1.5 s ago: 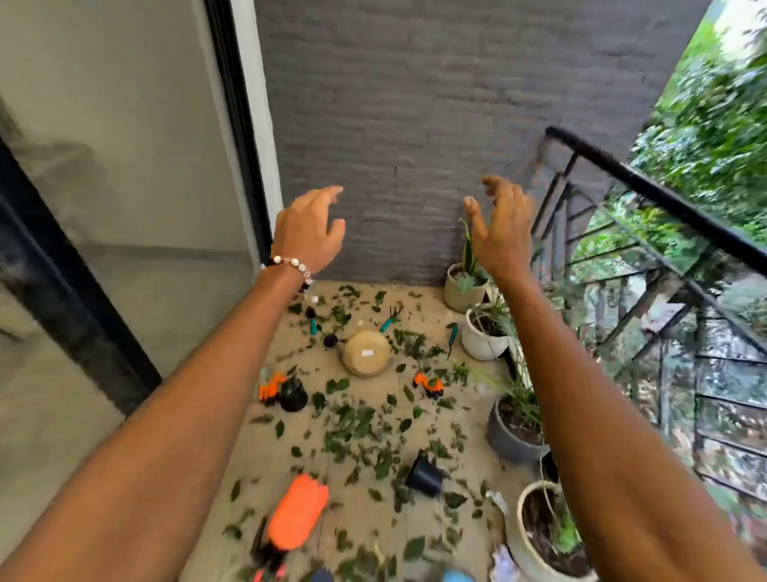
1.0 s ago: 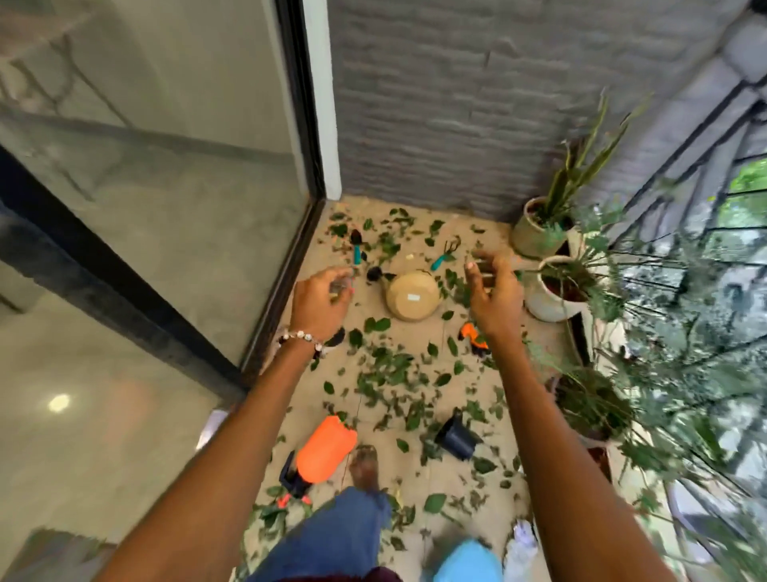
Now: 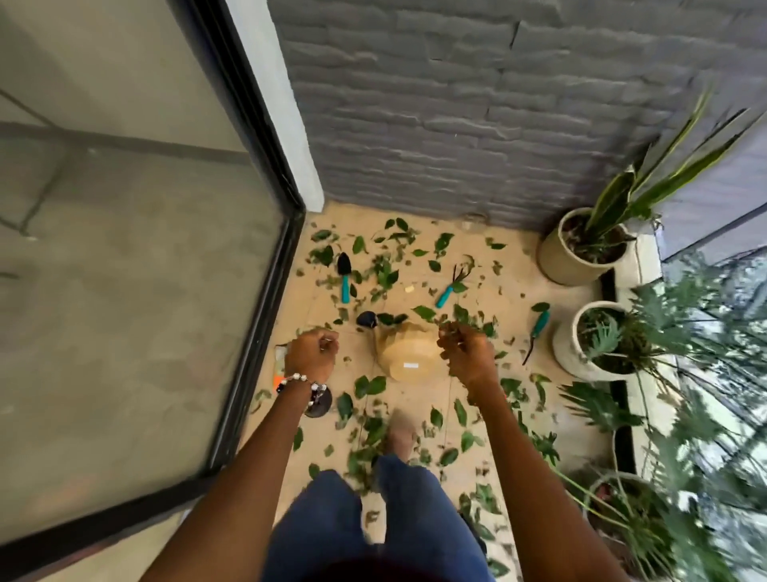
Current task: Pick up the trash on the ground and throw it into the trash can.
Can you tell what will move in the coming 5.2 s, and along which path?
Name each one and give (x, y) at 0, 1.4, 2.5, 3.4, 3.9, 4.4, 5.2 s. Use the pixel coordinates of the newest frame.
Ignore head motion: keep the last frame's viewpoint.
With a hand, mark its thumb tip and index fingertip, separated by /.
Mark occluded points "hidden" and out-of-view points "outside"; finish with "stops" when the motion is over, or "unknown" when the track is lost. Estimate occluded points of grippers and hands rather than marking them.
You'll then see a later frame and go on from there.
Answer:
left hand: (332, 349)/(336, 344) (455, 339)/(459, 340) (521, 506)/(519, 509) outside outside outside outside
right hand: (447, 338)/(441, 333) (514, 433)/(504, 434) (534, 569)/(536, 576) outside outside outside outside

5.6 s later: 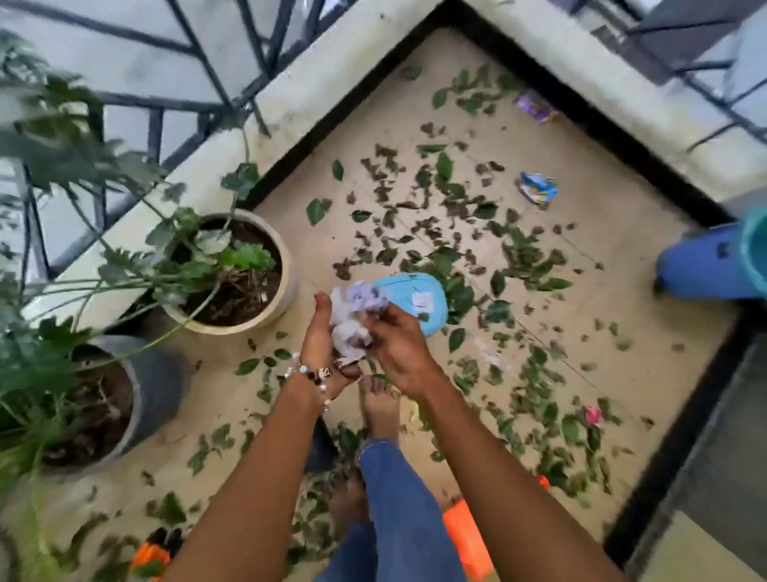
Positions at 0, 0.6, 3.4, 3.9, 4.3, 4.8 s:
crumpled white and lilac paper: (354, 318) (577, 430) (384, 395) (492, 399) (568, 405) (594, 376)
clear plastic scrap: (491, 355) hidden (393, 374) (505, 361) (571, 368) (596, 347)
small yellow scrap: (413, 412) hidden (434, 389) (511, 381) hidden hidden
left hand: (330, 299)/(373, 315) (598, 394)/(552, 384) (388, 422)/(385, 415) (507, 382)/(509, 373) (592, 379)/(576, 390) (604, 363)/(605, 370)
right hand: (357, 314)/(355, 303) (594, 480)/(571, 445) (440, 382)/(437, 380) (512, 383)/(520, 375) (601, 406)/(596, 387) (630, 432)/(625, 430)

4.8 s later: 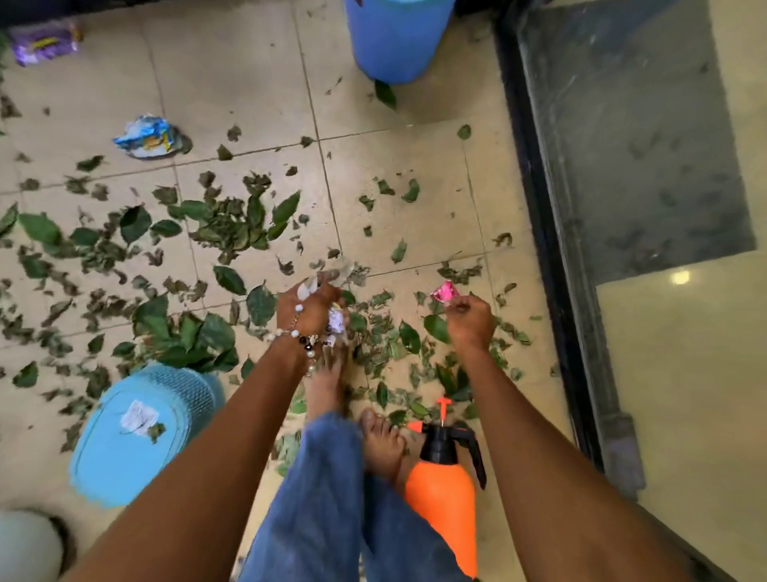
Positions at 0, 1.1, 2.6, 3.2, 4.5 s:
crumpled white and lilac paper: (336, 320) (274, 271) (38, 153) hidden hidden
small pink wrapper: (445, 293) hidden (134, 201) (51, 143) hidden
blue snack wrapper: (149, 137) (149, 137) (111, 133) outside outside
purple snack wrapper: (46, 41) (46, 41) (46, 41) (46, 41) outside
left hand: (335, 293)/(339, 303) (232, 179)/(275, 238) (62, 137)/(52, 131) outside outside
right hand: (451, 306)/(448, 305) (298, 251)/(288, 238) (119, 136)/(118, 135) outside outside

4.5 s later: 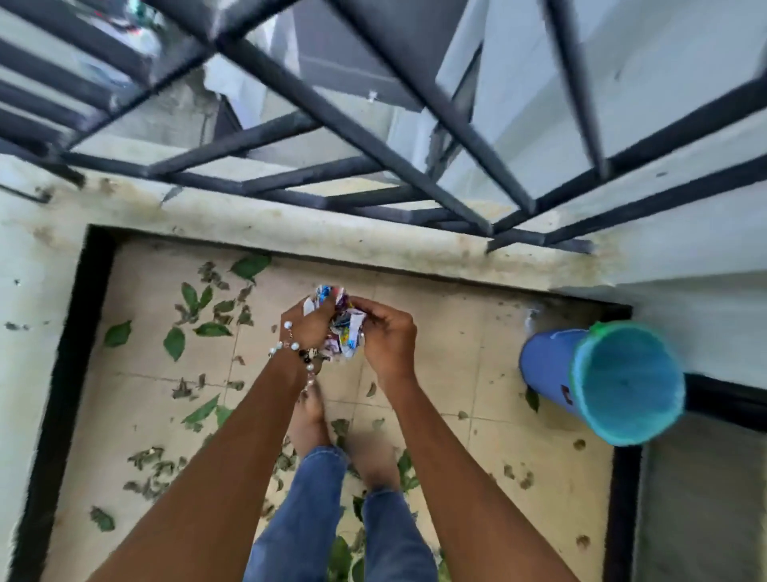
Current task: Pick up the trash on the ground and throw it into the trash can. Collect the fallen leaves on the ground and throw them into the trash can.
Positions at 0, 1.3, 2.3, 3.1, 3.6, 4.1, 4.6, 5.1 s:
blue snack wrapper: (345, 329) (708, 412) (715, 431) hidden hidden hidden hidden hidden
purple snack wrapper: (339, 310) (690, 426) (708, 413) hidden hidden hidden hidden hidden
left hand: (335, 282)/(338, 306) (719, 408)/(727, 401) (744, 417)/(732, 403) unknown
right hand: (367, 325)/(352, 300) (717, 423)/(727, 419) outside unknown

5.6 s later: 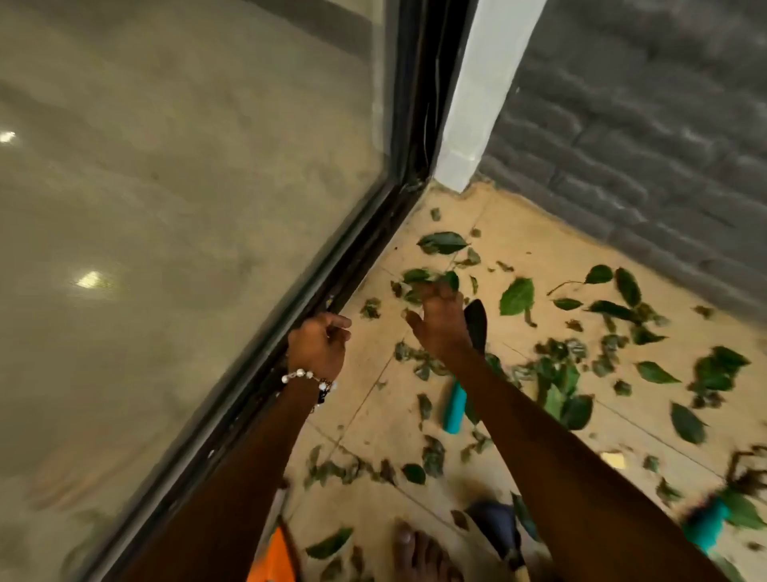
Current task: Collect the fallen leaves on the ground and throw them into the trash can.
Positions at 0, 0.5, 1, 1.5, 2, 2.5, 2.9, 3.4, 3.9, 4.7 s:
handful of green and dry leaves: (370, 308) (362, 337) (369, 416) (325, 409) (340, 398) (372, 400) (352, 384) (343, 393) (328, 412) (354, 289)
small dark green leaf: (418, 276) (418, 276) (413, 287) (408, 299) (404, 298) hidden hidden hidden hidden hidden
oval green leaf: (448, 282) (448, 282) (448, 282) (448, 282) (448, 282) (448, 282) (440, 292) (398, 303) (351, 294) hidden
long dark green leaf: (443, 242) (443, 242) (443, 242) (443, 242) (443, 242) (443, 242) (443, 242) (443, 242) (443, 242) (427, 245)
left hand: (333, 335)/(351, 328) (340, 311)/(351, 296) (365, 288)/(402, 309) (351, 318)/(358, 321) (351, 306)/(377, 324) (378, 309)/(391, 317) (353, 306)/(374, 321) (359, 294)/(377, 314) (371, 293)/(381, 307) (361, 253)/(378, 285)
right hand: (405, 313)/(414, 288) (376, 326)/(367, 311) (375, 322)/(372, 312) (395, 323)/(397, 298) (405, 315)/(400, 306) (381, 338)/(375, 332) (423, 311)/(434, 285) (410, 303)/(401, 300) (421, 297)/(421, 291) (432, 240)/(426, 232)

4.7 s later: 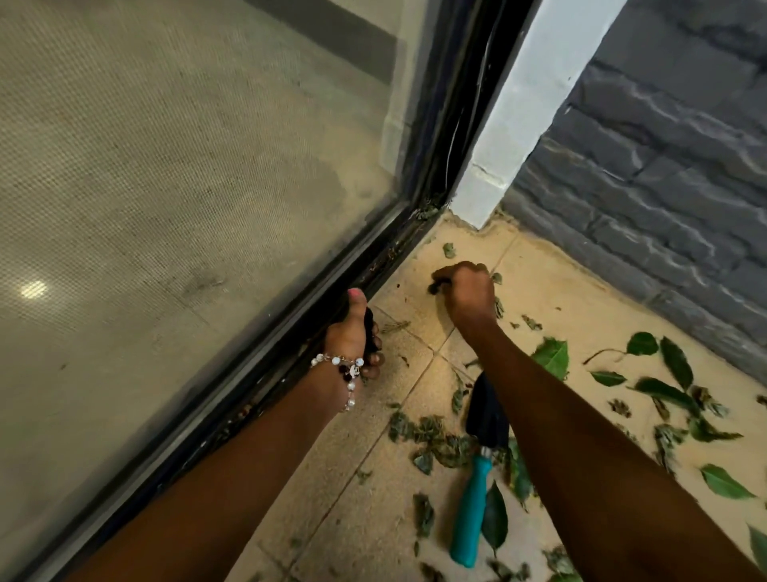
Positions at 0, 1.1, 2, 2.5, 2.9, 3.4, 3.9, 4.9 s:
handful of green and dry leaves: (369, 336) (363, 366) (442, 381) (458, 383) (453, 372) (444, 328) (447, 343) (417, 325)
long dark green leaf: (437, 286) (391, 339) hidden hidden hidden hidden hidden hidden
broad bright green leaf: (551, 358) (551, 358) (551, 358) (551, 358) (547, 362) (524, 356) hidden hidden
left hand: (357, 284)/(376, 330) (341, 319)/(373, 357) (428, 331)/(446, 357) (458, 331)/(466, 364) (466, 339)/(474, 361) (455, 291)/(463, 318) (475, 289)/(450, 318) (439, 312)/(436, 319)
right hand: (444, 280)/(437, 269) (403, 341)/(401, 329) (453, 381)/(437, 356) (485, 375)/(463, 358) (557, 365)/(565, 361) (541, 359)/(540, 350) (468, 344)/(454, 333) (523, 311)/(514, 304)

